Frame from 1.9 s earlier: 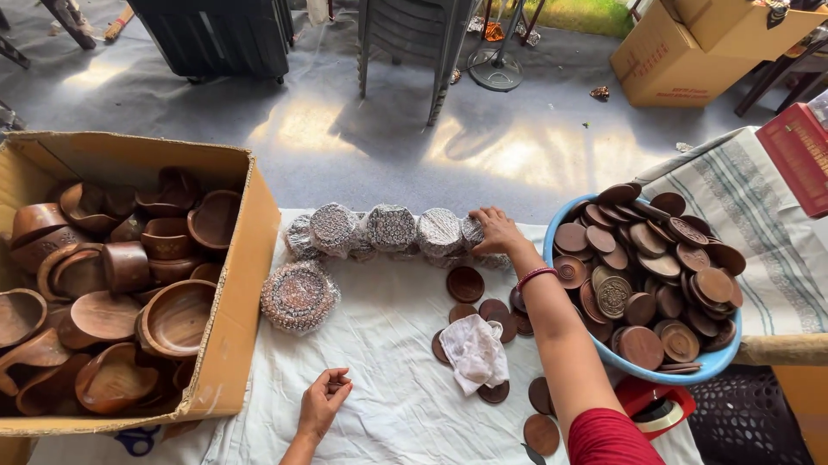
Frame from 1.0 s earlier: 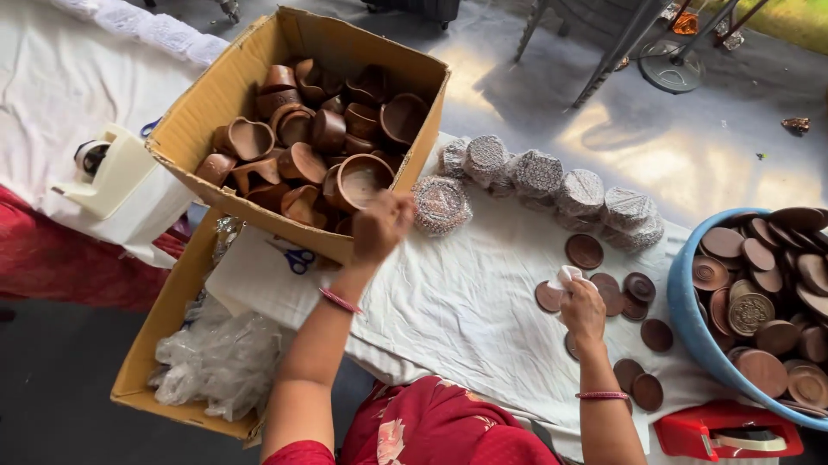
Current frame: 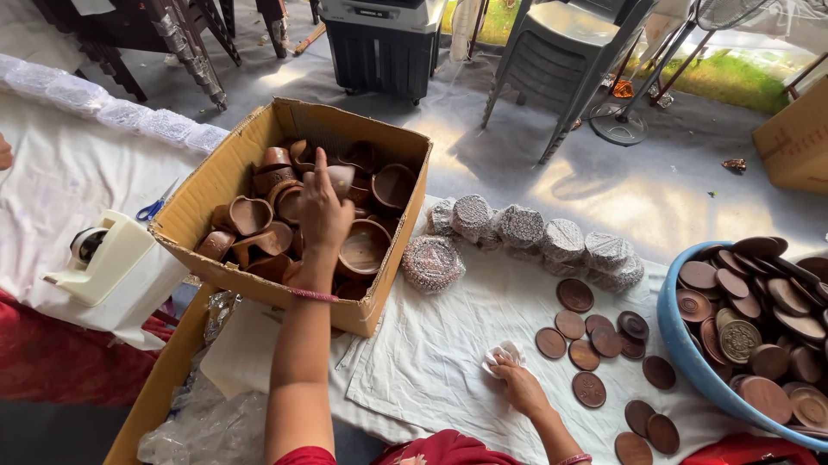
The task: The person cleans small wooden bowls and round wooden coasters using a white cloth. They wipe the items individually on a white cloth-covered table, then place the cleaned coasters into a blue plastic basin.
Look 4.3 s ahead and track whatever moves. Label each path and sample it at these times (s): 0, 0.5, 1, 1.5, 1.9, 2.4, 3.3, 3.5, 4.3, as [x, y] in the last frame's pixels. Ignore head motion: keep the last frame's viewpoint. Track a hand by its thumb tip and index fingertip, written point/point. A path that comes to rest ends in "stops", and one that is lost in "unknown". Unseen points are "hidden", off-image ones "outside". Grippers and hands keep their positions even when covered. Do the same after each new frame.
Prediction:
white wiping cloth: [501, 358] [531, 348] [531, 347] [512, 345] [505, 349] [488, 354] [500, 352] [496, 343] [515, 318]
small notched wooden bowl: [334, 182] [499, 359] [501, 366] [499, 352] [499, 349] [482, 354] [490, 355] [488, 353] [504, 341]
left hand: [340, 201]/[316, 150] [497, 347]/[494, 347] [487, 345]/[491, 359] [468, 318]/[499, 328] [465, 314]/[493, 320] [456, 316]/[487, 323] [484, 330]/[491, 332] [470, 320]/[490, 328] [489, 310]/[503, 317]
right hand: [502, 381]/[492, 365] [532, 370]/[525, 350] [495, 369]/[507, 341] [480, 347]/[481, 336] [480, 353]/[498, 325] [466, 322]/[483, 305] [498, 334]/[524, 312] [478, 328]/[491, 306] [511, 297]/[532, 285]

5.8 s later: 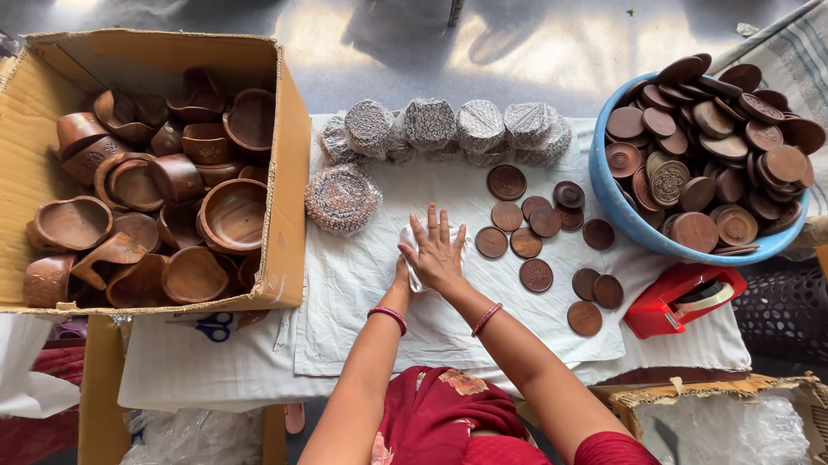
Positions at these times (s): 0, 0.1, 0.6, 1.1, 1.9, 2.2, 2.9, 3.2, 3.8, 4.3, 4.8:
white wiping cloth: [420, 252] [420, 249] [428, 240] [425, 238] [446, 246] [427, 239] [445, 236] [422, 250] [419, 247] [416, 248] [428, 239]
right hand: [401, 242]/[418, 208] [403, 236]/[415, 209] [414, 228]/[429, 203] [401, 222]/[420, 193] [438, 230]/[463, 204] [406, 218]/[425, 190] [436, 220]/[461, 193] [405, 231]/[423, 201] [393, 223]/[407, 193] [395, 232]/[402, 204] [408, 234]/[412, 232]

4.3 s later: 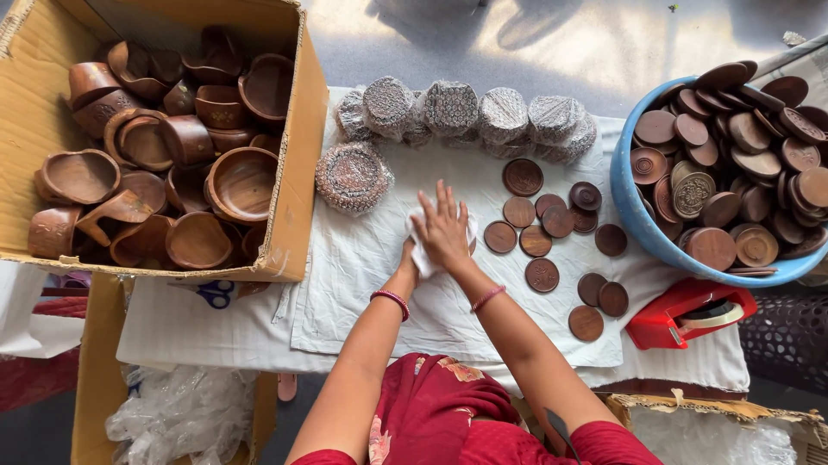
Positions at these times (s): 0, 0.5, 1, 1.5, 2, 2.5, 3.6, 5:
white wiping cloth: [432, 239] [446, 231] [465, 237] [461, 231] [453, 225] [468, 231] [486, 250] [452, 216]
small notched wooden bowl: hidden hidden [444, 245] [440, 254] [446, 247] [440, 245] [456, 245] [452, 213]
left hand: [419, 225]/[445, 222] [422, 225]/[440, 226] [426, 222]/[440, 226] [397, 218]/[439, 226] [422, 220]/[444, 223] [409, 216]/[443, 222] [449, 233]/[444, 229] [445, 201]/[444, 187]
right hand: [412, 220]/[422, 193] [426, 224]/[429, 222] [452, 235]/[460, 220] [431, 258]/[429, 241] [440, 221]/[442, 219] [423, 234]/[425, 226] [468, 275]/[468, 247] [438, 237]/[443, 217]

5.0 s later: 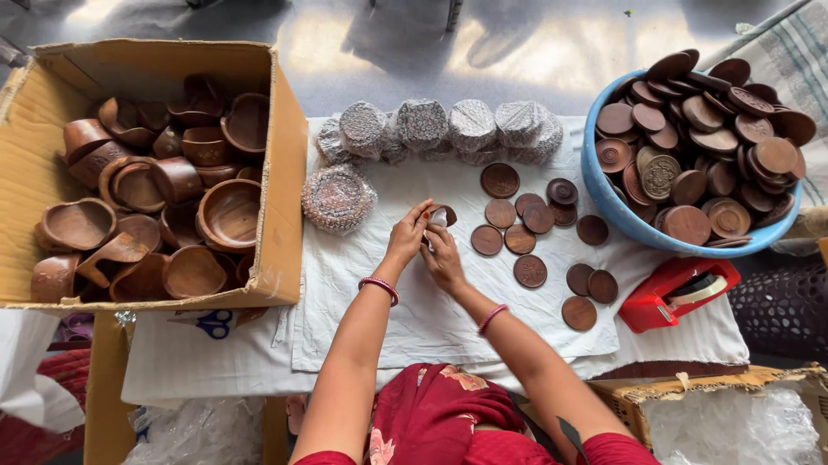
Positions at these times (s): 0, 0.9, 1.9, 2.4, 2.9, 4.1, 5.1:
white wiping cloth: [436, 223] [429, 230] [421, 242] [426, 233] [419, 230] [417, 238] [439, 250]
small notched wooden bowl: [436, 221] [418, 239] [420, 243] [418, 242] [410, 242] [421, 244] [442, 238]
left hand: [427, 210]/[426, 198] [407, 223]/[413, 220] [398, 229]/[402, 228] [396, 226]/[399, 228] [383, 221]/[410, 220] [398, 223]/[413, 227] [449, 225]/[434, 217]
right hand: [425, 245]/[427, 225] [415, 266]/[410, 238] [433, 269]/[408, 253] [421, 263]/[409, 238] [418, 262]/[411, 242] [416, 261]/[415, 255] [441, 258]/[441, 251]

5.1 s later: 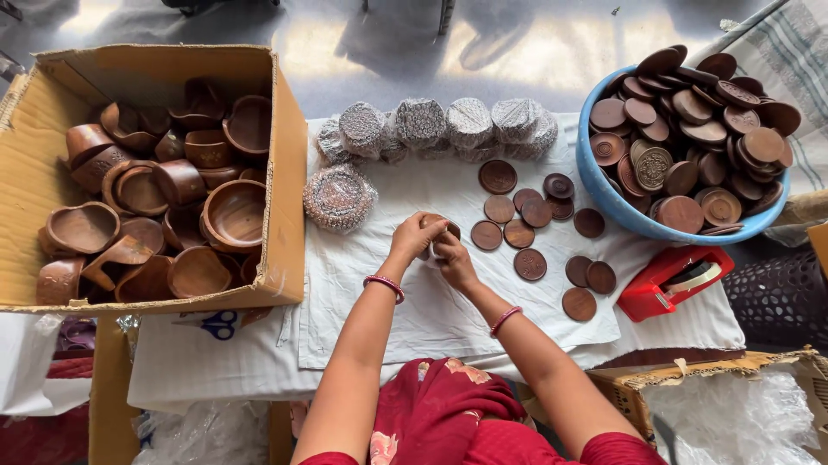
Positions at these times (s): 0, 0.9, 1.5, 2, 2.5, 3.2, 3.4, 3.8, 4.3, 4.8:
white wiping cloth: [436, 248] [439, 236] [439, 245] [452, 212] [448, 210] [448, 213] [441, 232] [437, 216] [460, 212] [469, 213]
small notched wooden bowl: [439, 235] [436, 231] [440, 235] [440, 227] [431, 214] [431, 224] [426, 204] [442, 243] [440, 228] [459, 225]
left hand: [445, 222]/[430, 215] [449, 219]/[432, 212] [451, 222]/[433, 211] [450, 235]/[437, 209] [443, 226]/[428, 198] [442, 231]/[431, 203] [434, 207]/[419, 189] [436, 238]/[436, 213] [425, 225]/[432, 195] [461, 229]/[456, 215]
right hand: [438, 256]/[438, 248] [445, 242]/[440, 221] [442, 245]/[441, 226] [449, 224]/[452, 205] [442, 220]/[448, 202] [445, 224]/[452, 209] [447, 218]/[447, 211] [442, 220]/[437, 208] [447, 221]/[457, 204] [480, 212]/[472, 196]

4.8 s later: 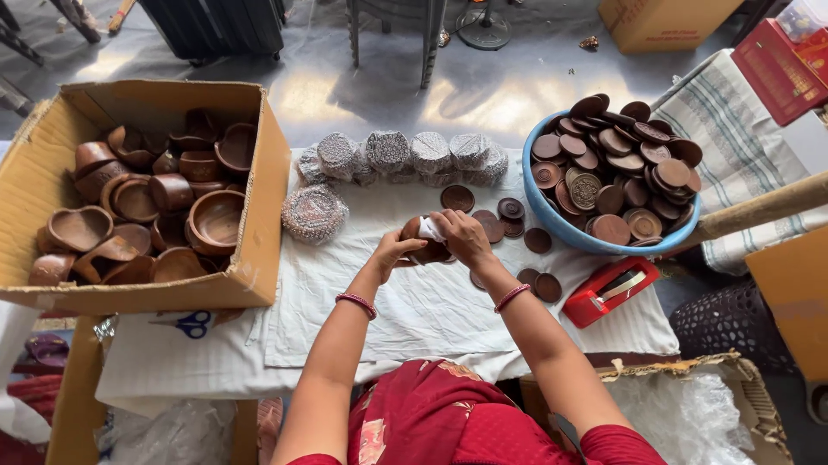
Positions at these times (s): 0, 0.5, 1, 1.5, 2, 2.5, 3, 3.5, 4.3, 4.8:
white wiping cloth: [432, 230] [419, 223] [406, 225] [419, 218] [428, 220] [443, 242] [450, 223] [439, 222] [438, 263] [542, 191]
small notched wooden bowl: [424, 242] [418, 241] [409, 244] [415, 235] [413, 236] [420, 231] [431, 234] [427, 237] [431, 235] [378, 261]
left hand: [424, 243]/[423, 233] [423, 247]/[421, 230] [401, 236]/[402, 222] [413, 232]/[411, 220] [417, 258]/[416, 228] [425, 252]/[415, 221] [435, 261]/[426, 227] [433, 242]/[422, 226] [429, 235]/[425, 228] [364, 241]/[356, 241]
right hand: [443, 229]/[434, 214] [434, 223]/[426, 208] [419, 221]/[414, 205] [422, 223]/[415, 205] [433, 228]/[433, 213] [437, 234]/[436, 222] [441, 230]/[446, 212] [444, 225]/[441, 215] [436, 246]/[439, 240] [533, 199]/[552, 190]

